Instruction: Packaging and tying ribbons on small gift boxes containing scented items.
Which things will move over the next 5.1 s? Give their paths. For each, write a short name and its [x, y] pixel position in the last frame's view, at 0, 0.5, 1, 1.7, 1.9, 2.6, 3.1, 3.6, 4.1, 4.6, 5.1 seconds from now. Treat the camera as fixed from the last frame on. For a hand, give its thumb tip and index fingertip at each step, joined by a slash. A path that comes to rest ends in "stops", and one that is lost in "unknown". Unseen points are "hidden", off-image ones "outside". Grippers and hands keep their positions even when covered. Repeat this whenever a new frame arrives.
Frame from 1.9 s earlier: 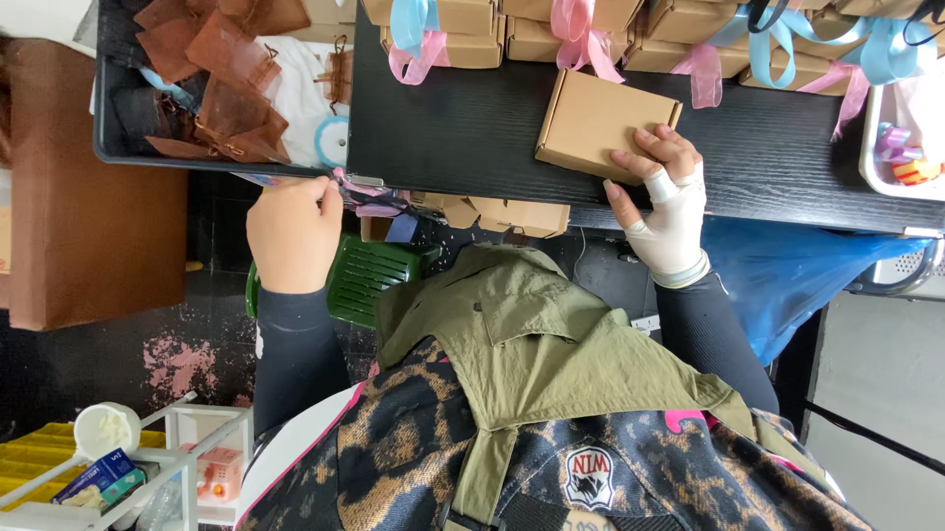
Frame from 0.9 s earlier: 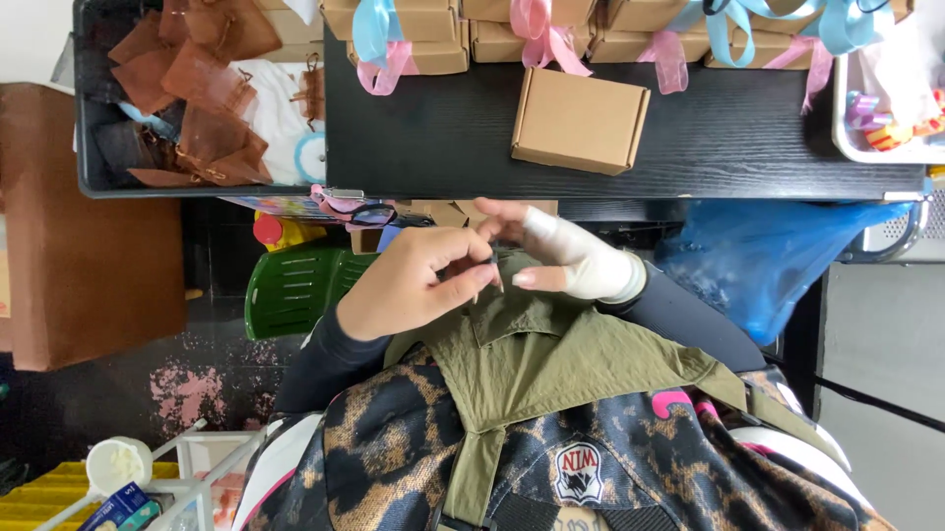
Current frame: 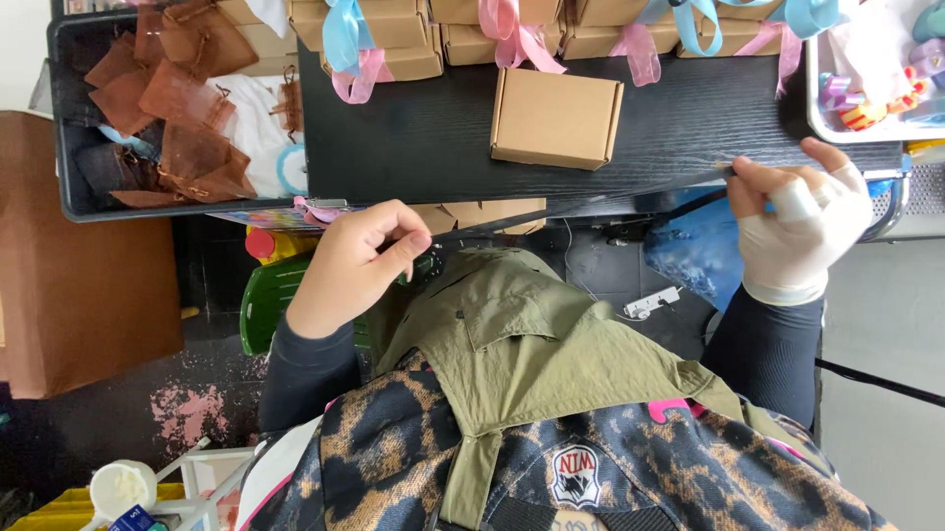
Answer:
small brown cardboard box: [557, 119] [557, 119] [557, 119] [557, 119] [557, 119] [506, 161] [522, 203] [524, 167] [542, 154] [542, 154] [535, 160]
black ribbon: [569, 208] [542, 204] [529, 222] [424, 235] [406, 236] hidden hidden [592, 177] [472, 168] [643, 195] [669, 144]
left hand: [428, 238]/[421, 249] [397, 225]/[393, 221] [371, 215]/[359, 241] [390, 264]/[381, 234] [367, 258]/[400, 201] [503, 185]/[473, 152] [491, 180]/[502, 133] [505, 150]/[440, 83] [447, 134]/[423, 31] [594, 255]/[637, 144] [560, 231]/[615, 133]
right hand: [734, 167]/[740, 174] [700, 200]/[730, 200] [682, 190]/[705, 184] [630, 226]/[669, 171] [578, 189]/[616, 94] [502, 262]/[583, 146] [571, 197]/[537, 199] [617, 165]/[616, 185] [619, 171]/[638, 111] [663, 110]/[622, 117] [716, 92]/[666, 109]

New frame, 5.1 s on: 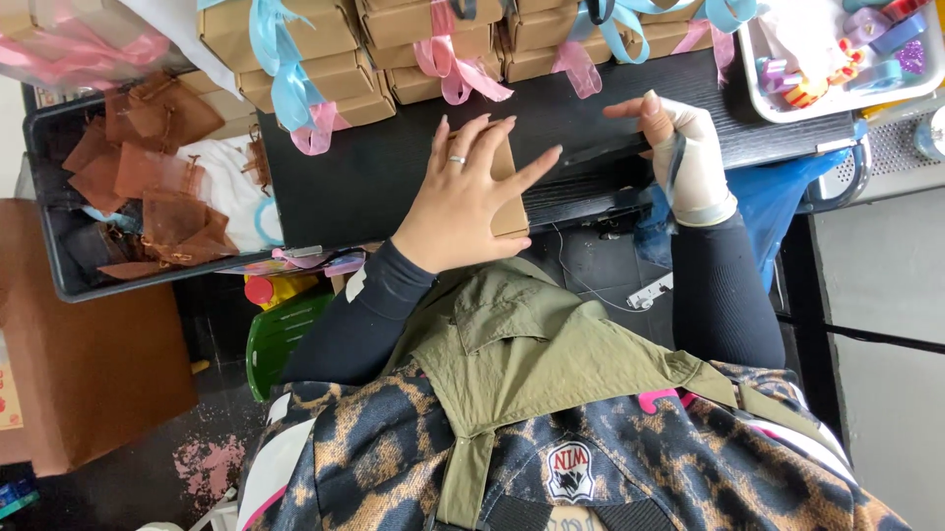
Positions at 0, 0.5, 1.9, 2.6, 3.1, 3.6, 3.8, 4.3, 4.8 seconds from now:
small brown cardboard box: [489, 183] [490, 189] [483, 193] [488, 205] [515, 192] [519, 195] [520, 199] [554, 196] [564, 200]
black ribbon: [613, 150] [604, 163] [484, 198] [466, 214] [509, 195] [512, 199] [514, 205] [551, 204] [575, 203]
left hand: [525, 245]/[556, 149] [519, 250]/[548, 174] [504, 174]/[495, 109] [493, 173]/[491, 110] [488, 190]/[486, 145] [491, 188]/[490, 145] [492, 191]/[488, 147] [452, 186]/[442, 132] [475, 218]/[472, 163]
right hand: [647, 97]/[609, 117] [690, 144]/[720, 65] [515, 138]/[528, 118] [541, 126]/[534, 108] [544, 205]/[565, 198] [564, 210]/[576, 222] [565, 214]/[560, 228] [610, 205]/[606, 234] [628, 205]/[601, 224]

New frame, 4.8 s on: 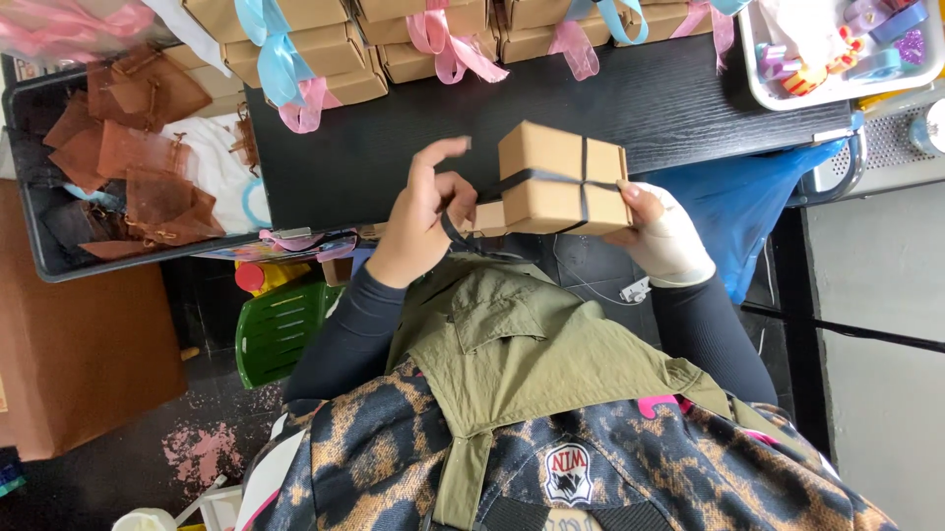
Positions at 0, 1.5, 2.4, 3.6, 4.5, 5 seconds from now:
small brown cardboard box: [564, 180] [606, 119] [493, 178] [492, 159] stops
black ribbon: [576, 183] [601, 116] [493, 192] [528, 146] [515, 151] [458, 142]
left hand: [474, 197]/[471, 140] [512, 250]/[541, 229] [470, 202]/[447, 147] [533, 214]/[504, 171] [550, 226]/[546, 170] [274, 118]/[253, 78]
right hand: [630, 185]/[602, 205] [628, 159]/[581, 169] [554, 199]/[566, 196] [557, 113]/[575, 162] [559, 116]/[579, 165] [563, 115]/[543, 168]

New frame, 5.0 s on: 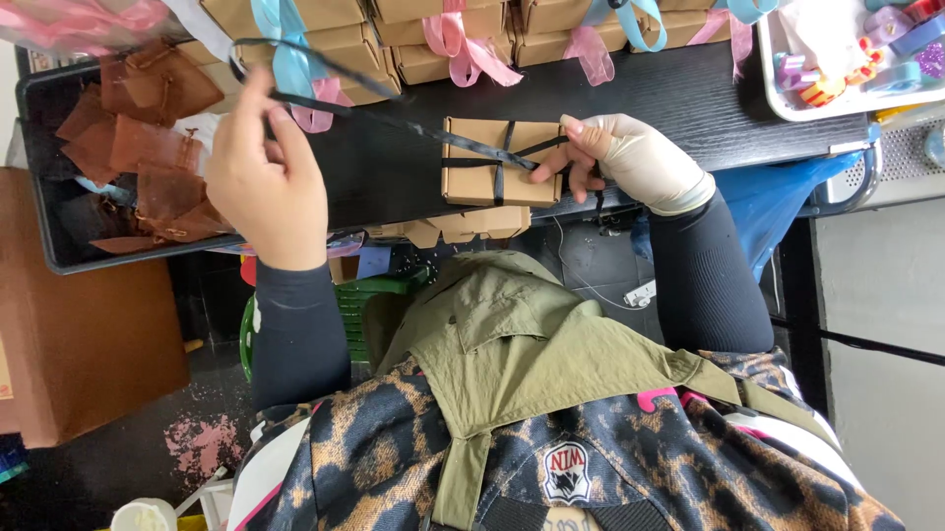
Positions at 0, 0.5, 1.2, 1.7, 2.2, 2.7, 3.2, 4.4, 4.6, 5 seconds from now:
small brown cardboard box: [502, 162] [505, 161] [517, 179] [521, 172] [514, 170] [518, 169] [523, 167] [502, 153] [503, 155] [504, 169]
black ribbon: [465, 145] [505, 155] [532, 143] [529, 140] [522, 136] [525, 162] [530, 171] [517, 158] [508, 161] [505, 164]
left hand: [282, 117]/[263, 77] [502, 164]/[495, 156] [518, 164]/[498, 169] [514, 159]/[503, 164] [515, 154]/[507, 157] [516, 154]/[506, 156] [518, 154]/[510, 157] [520, 200]/[497, 150] [511, 195]/[489, 140] [484, 210]/[443, 217]
right hand: [572, 119]/[549, 172] [574, 123]/[564, 178] [657, 57]/[673, 45] [526, 207]/[529, 182] [518, 174]/[530, 166] [546, 179]/[537, 179] [620, 247]/[628, 225] [537, 226]/[553, 229] [538, 188]/[557, 186] [526, 169]/[551, 152]

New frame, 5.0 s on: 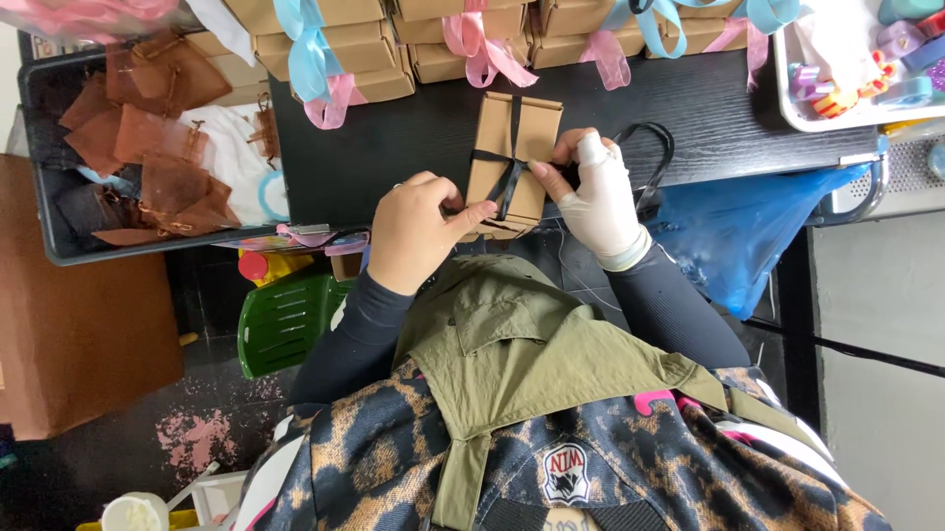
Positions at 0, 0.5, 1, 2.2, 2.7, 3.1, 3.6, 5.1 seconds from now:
black ribbon: [514, 164] [520, 176] [515, 179] [509, 180] [509, 179] [512, 180] [529, 177] [530, 190]
left hand: [492, 209]/[450, 215] [471, 197]/[452, 202] [482, 243]/[470, 240] [463, 244]/[467, 237] [479, 262]/[476, 258] [497, 251]/[511, 227] [511, 196]/[539, 182] [527, 193]/[507, 141]
right hand: [535, 169]/[560, 153] [557, 160]/[561, 157] [551, 192]/[524, 178] [547, 173]/[519, 176] [549, 174]/[520, 176] [552, 175]/[521, 177] [552, 176]/[548, 183] [530, 172]/[537, 165]

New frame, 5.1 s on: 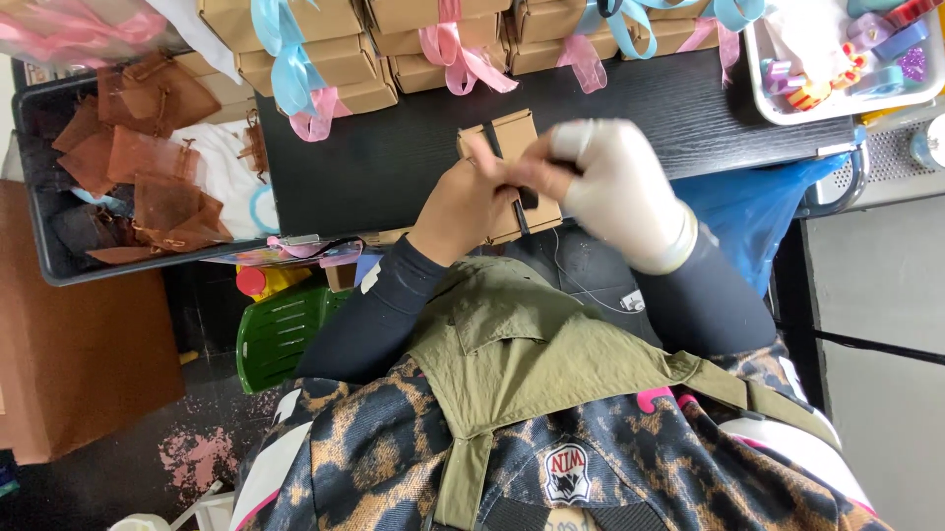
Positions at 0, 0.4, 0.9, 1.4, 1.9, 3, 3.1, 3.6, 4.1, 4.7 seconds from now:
small brown cardboard box: [509, 177] [509, 177] [509, 177] [509, 177] [509, 177] [509, 177] [509, 177] [465, 187] [164, 43] outside
black ribbon: [520, 192] [506, 182] [509, 207] [526, 174] [522, 192] [514, 187] [512, 187] [486, 182] [184, 38] outside
left hand: [518, 195]/[494, 145] [513, 176]/[524, 167] [521, 200]/[530, 196] [527, 191]/[522, 142] [491, 189]/[467, 170] [455, 196]/[433, 159] [474, 211]/[435, 148] [501, 251]/[454, 146] [307, 73]/[121, 54] outside
right hand: [518, 174]/[525, 167] [514, 246]/[529, 244] [538, 192]/[555, 193] [525, 218]/[530, 149] [560, 168]/[575, 177] [600, 159]/[598, 128] [584, 165]/[604, 116] [570, 194]/[566, 152] [549, 219]/[544, 182] [543, 213]/[539, 178]

